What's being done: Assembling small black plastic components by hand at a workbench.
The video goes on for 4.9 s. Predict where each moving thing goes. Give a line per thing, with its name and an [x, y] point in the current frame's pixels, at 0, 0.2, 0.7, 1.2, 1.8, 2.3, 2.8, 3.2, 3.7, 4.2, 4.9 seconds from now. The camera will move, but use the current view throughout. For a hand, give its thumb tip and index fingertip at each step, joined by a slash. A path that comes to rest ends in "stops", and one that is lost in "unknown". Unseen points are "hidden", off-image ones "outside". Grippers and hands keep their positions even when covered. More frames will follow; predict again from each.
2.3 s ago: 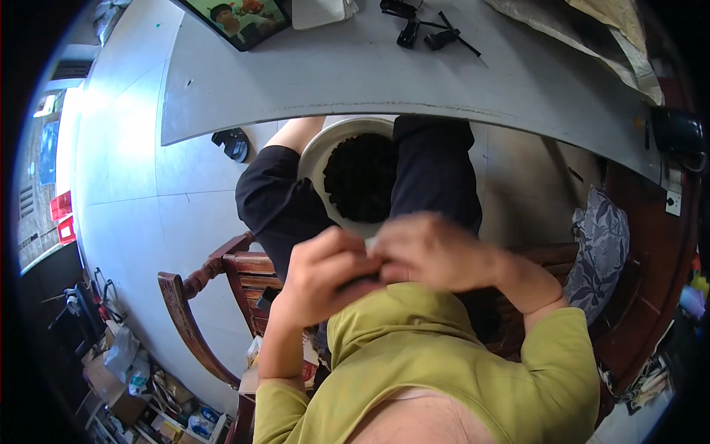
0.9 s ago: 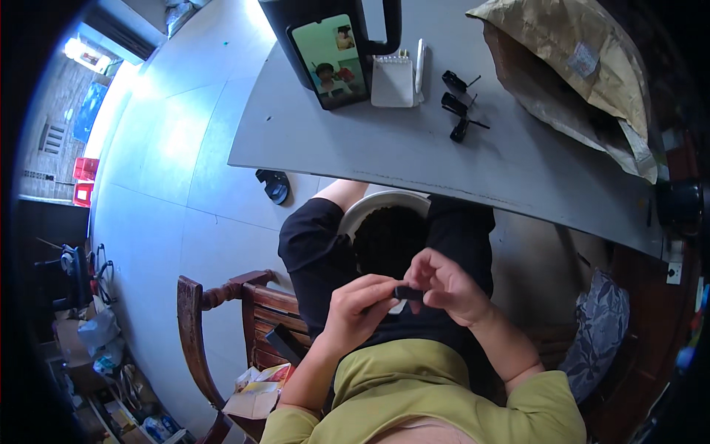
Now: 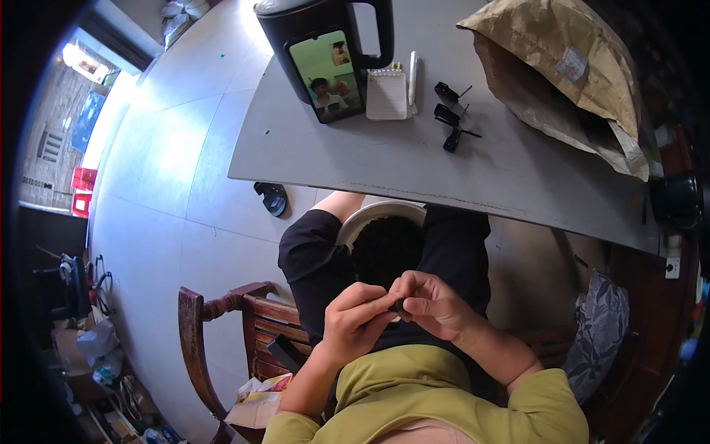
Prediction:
small black plastic part: [398, 305] [401, 310] [397, 299] [402, 312] [408, 318] [400, 346] [386, 317] [394, 349] [380, 178] [483, 401] [441, 273]
left hand: [394, 316]/[397, 295] [391, 318]/[396, 299] [388, 308]/[393, 293] [387, 320]/[396, 298] [405, 323]/[399, 312] [396, 349]/[398, 334] [380, 325]/[377, 312] [393, 354]/[395, 341] [317, 277]/[315, 251] [335, 291]/[342, 282] [299, 225]/[288, 212]
right hand: [407, 303]/[408, 296] [409, 308]/[408, 301] [399, 292]/[400, 291] [400, 292]/[397, 296] [409, 294]/[401, 307] [405, 343]/[397, 357] [402, 309]/[387, 310] [397, 349]/[393, 360] [391, 166]/[363, 190] outside/[462, 351] [428, 267]/[439, 257]

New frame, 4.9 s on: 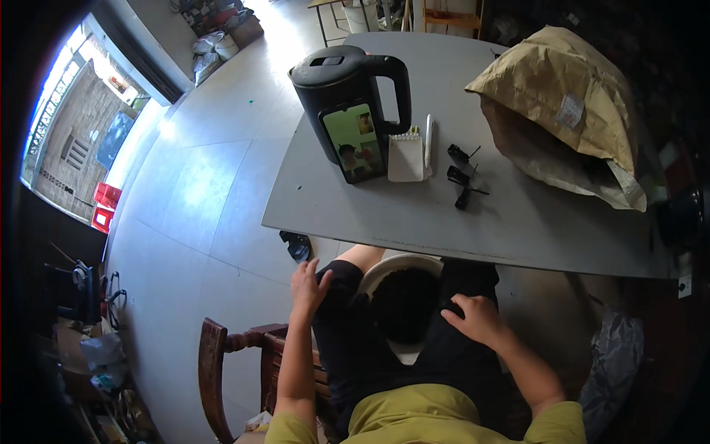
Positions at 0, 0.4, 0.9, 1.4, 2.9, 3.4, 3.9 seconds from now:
small black plastic part: [454, 316] [452, 308] [416, 335] [411, 381] hidden hidden hidden
small black plastic part: [463, 199] [463, 199] [463, 199] [463, 199] [426, 302] [404, 334] [401, 324]
left hand: [326, 272]/[316, 258] [327, 277]/[320, 268] [417, 349]/[418, 325] [410, 389]/[405, 375] [393, 335]/[386, 292] [412, 345]/[409, 328] [402, 333]/[403, 321]
right hand: [444, 312]/[454, 304] [447, 311]/[456, 305] [421, 335]/[415, 343] [415, 388]/[406, 393] [435, 318]/[423, 300] [412, 313]/[404, 317] [409, 310]/[404, 307]

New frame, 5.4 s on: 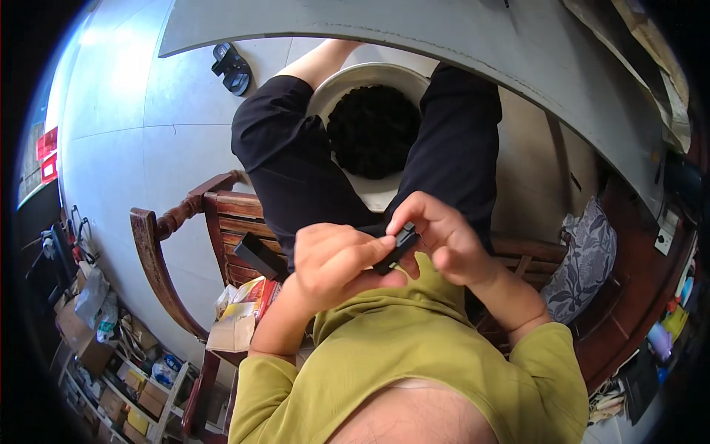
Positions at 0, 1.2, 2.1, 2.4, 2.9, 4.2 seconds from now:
small black plastic part: hidden outside [383, 216] [389, 215] [387, 217] [397, 292]
left hand: [406, 281]/[389, 243] [360, 225]/[364, 211] [388, 204]/[386, 182] [379, 203]/[384, 185] [367, 192]/[373, 187] [392, 283]/[397, 259]
right hand: [432, 254]/[403, 237] [491, 5]/outside [388, 198]/[386, 166] [387, 196]/[382, 162] [366, 218]/[372, 167] [399, 277]/[393, 274]

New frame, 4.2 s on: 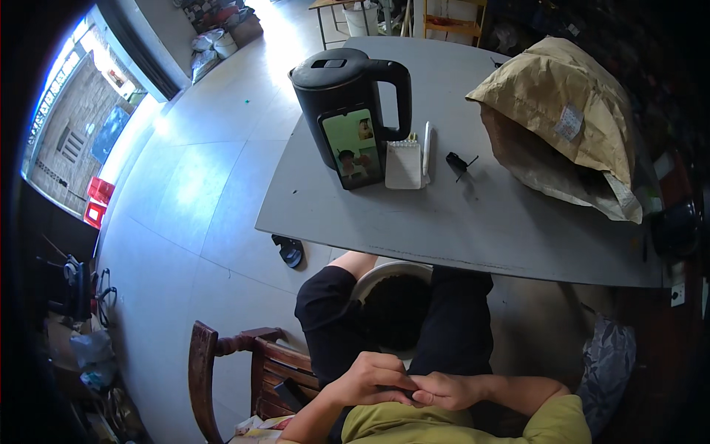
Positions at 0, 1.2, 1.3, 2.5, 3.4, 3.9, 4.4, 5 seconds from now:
small black plastic part: [457, 163] [389, 327] [385, 330] [388, 352] [404, 372] [407, 410] [419, 358] hidden
left hand: [408, 401]/[412, 386] [398, 335]/[400, 316] [397, 336]/[400, 320] [396, 350]/[401, 346] [410, 379]/[405, 366] [404, 420]/[407, 409] [411, 380]/[413, 364] [381, 337]/[389, 308]
right hand: [413, 398]/[410, 400] [416, 328]/[402, 333] [419, 328]/[400, 333] [391, 353]/[390, 333] [410, 351]/[410, 362] [412, 423]/[403, 423] [422, 369]/[421, 355] [519, 248]/[522, 238]

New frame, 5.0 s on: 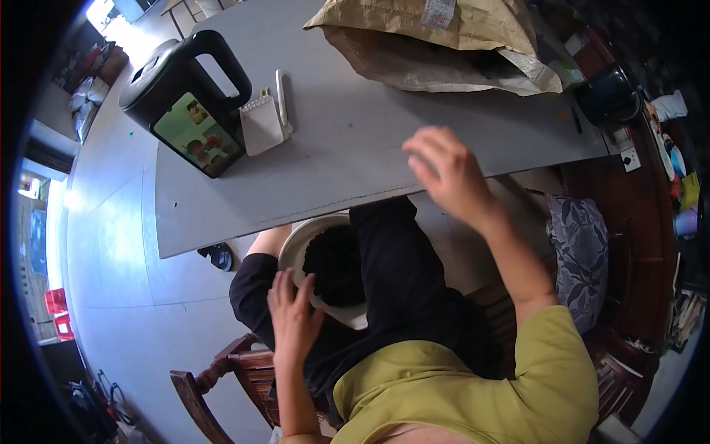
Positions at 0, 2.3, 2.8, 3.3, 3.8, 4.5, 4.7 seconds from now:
right hand: [414, 162]/[413, 150] [413, 93]/[417, 75] [414, 94]/[418, 76] [411, 95]/[415, 77] [404, 36]/[413, 21] [425, 38]/[435, 26] [432, 35]/[440, 24]

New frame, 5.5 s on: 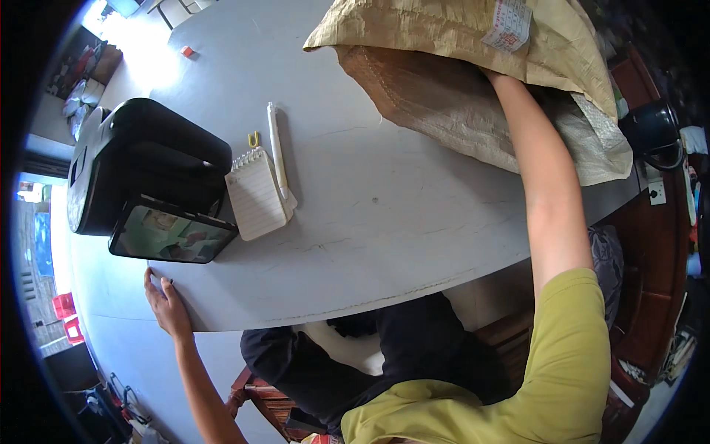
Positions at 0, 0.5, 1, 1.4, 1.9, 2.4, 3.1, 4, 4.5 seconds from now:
bunch of black plastic parts: hidden hidden [413, 100] [363, 147] [365, 185] stops
small black plastic part: hidden hidden hidden hidden hidden [454, 264] [355, 410] [380, 415] outside
left hand: [159, 281]/[146, 269] [162, 278]/[148, 266] [167, 264]/[151, 255] [199, 310]/[183, 300] [269, 376]/[261, 366] [316, 377]/[319, 367] [372, 409]/[358, 395] [387, 419]/[370, 416] outside/[390, 442]
right hand: [457, 50]/[467, 29] [448, 52]/[458, 27] [425, 121]/[438, 91] [370, 178]/[377, 133] [438, 187]/[438, 170] [451, 279]/[448, 251] [362, 413]/[339, 394] [387, 415]/[372, 410] outside/[389, 443]

